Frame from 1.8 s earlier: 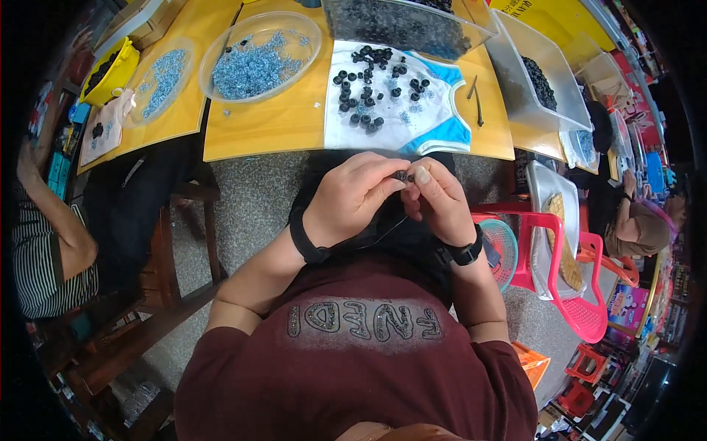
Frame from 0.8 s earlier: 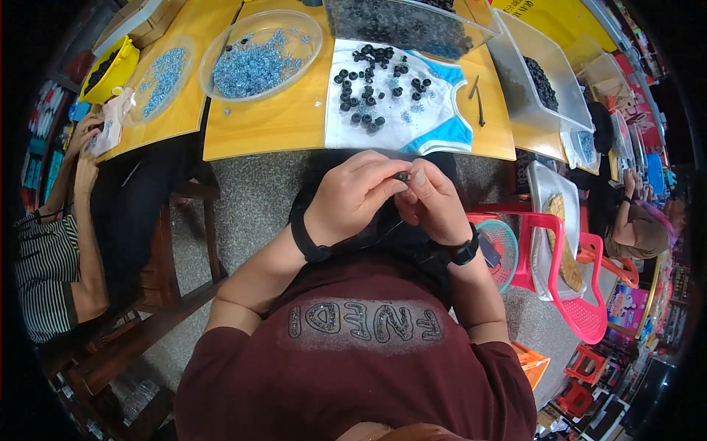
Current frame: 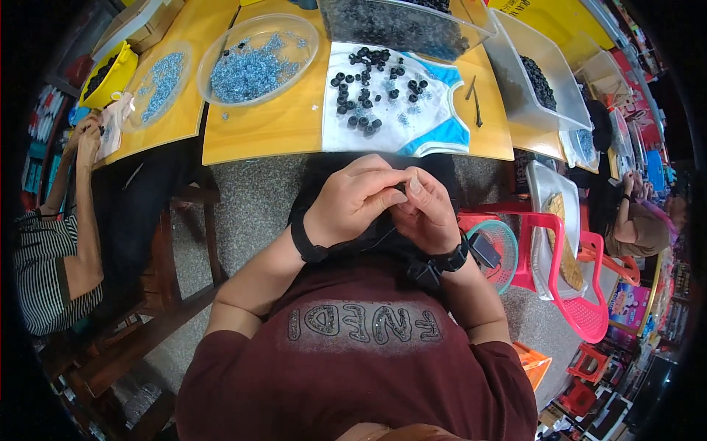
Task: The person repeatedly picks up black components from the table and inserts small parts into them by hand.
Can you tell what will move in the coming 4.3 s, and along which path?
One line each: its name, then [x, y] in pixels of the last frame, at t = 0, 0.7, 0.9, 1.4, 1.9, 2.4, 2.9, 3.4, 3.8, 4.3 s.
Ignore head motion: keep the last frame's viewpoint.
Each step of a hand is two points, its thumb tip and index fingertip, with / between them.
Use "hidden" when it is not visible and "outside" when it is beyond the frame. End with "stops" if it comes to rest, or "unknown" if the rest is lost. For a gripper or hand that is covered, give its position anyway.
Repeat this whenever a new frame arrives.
small black plastic component: [401, 186] [400, 181] [401, 181] [400, 183] [400, 178] [407, 189] [409, 187] [525, 57] hidden hidden
small black plastic component: hidden hidden hidden hidden hidden hidden hidden hidden [363, 53] [380, 72]
left hand: [401, 194]/[405, 174] [399, 189]/[405, 169] [399, 191]/[404, 170] [400, 195]/[406, 172] [396, 185]/[403, 165] [401, 199]/[414, 171] [406, 202]/[415, 175] [399, 182]/[403, 159] [395, 182]/[399, 163] [378, 157]/[376, 134]
right hand: [413, 176]/[404, 191] [415, 174]/[391, 176] [414, 175]/[392, 175] [416, 178]/[392, 179] [419, 171]/[401, 185] [420, 187]/[398, 190] [422, 183]/[401, 183] [529, 65]/[532, 57] [373, 51]/[369, 47] [383, 74]/[383, 80]

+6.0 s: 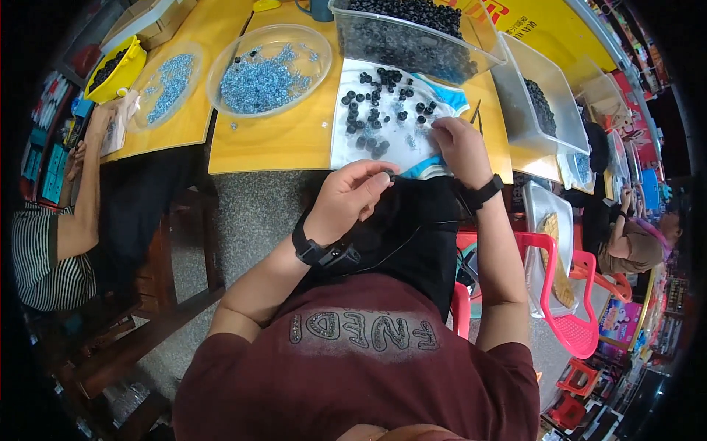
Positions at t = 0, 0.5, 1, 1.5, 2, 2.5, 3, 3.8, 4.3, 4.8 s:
small black plastic component: [390, 176] [389, 181] [394, 188] [390, 179] [385, 175] [402, 203] [391, 182] [398, 203] [398, 197] [388, 180]
left hand: [384, 179]/[395, 172] [386, 186]/[390, 174] [392, 197]/[397, 179] [383, 184]/[388, 172] [374, 166]/[389, 177] [398, 204]/[404, 204] [391, 192]/[395, 179] [398, 214]/[400, 192] [399, 206]/[402, 188] [389, 191]/[390, 175]
right hand: [437, 132]/[436, 124] [398, 189]/[392, 169] [407, 186]/[393, 175] [405, 185]/[395, 177] [387, 185]/[388, 164] [408, 209]/[400, 190] [439, 144]/[439, 137] [408, 202]/[412, 196] [409, 193]/[412, 190] [450, 126]/[447, 117]

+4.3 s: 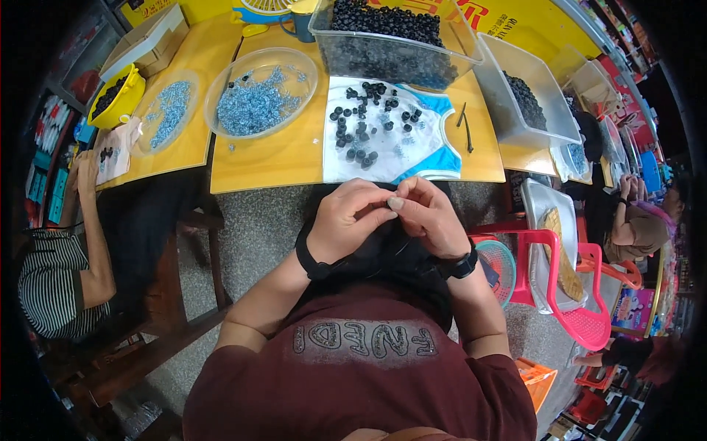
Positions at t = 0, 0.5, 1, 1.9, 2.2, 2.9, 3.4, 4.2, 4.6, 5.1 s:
small black plastic component: [389, 204] [379, 188] [376, 186] [378, 186] [380, 185] [381, 191] [387, 194] [387, 195] [390, 199] [388, 201]
left hand: [391, 212]/[392, 194] [381, 199]/[380, 183] [379, 195]/[377, 179] [380, 197]/[380, 183] [380, 195]/[381, 181] [382, 200]/[379, 183] [382, 202]/[383, 185] [385, 204]/[385, 188] [387, 209]/[388, 192] [387, 209]/[387, 194]
right hand: [399, 199]/[402, 196] [437, 131]/[433, 123] [384, 135]/[378, 128] [436, 150]/[433, 144] [425, 157]/[426, 153] [388, 191]/[388, 190] [397, 187]/[394, 194] [397, 199]/[394, 190] [408, 199]/[404, 194] [400, 201]/[396, 196]

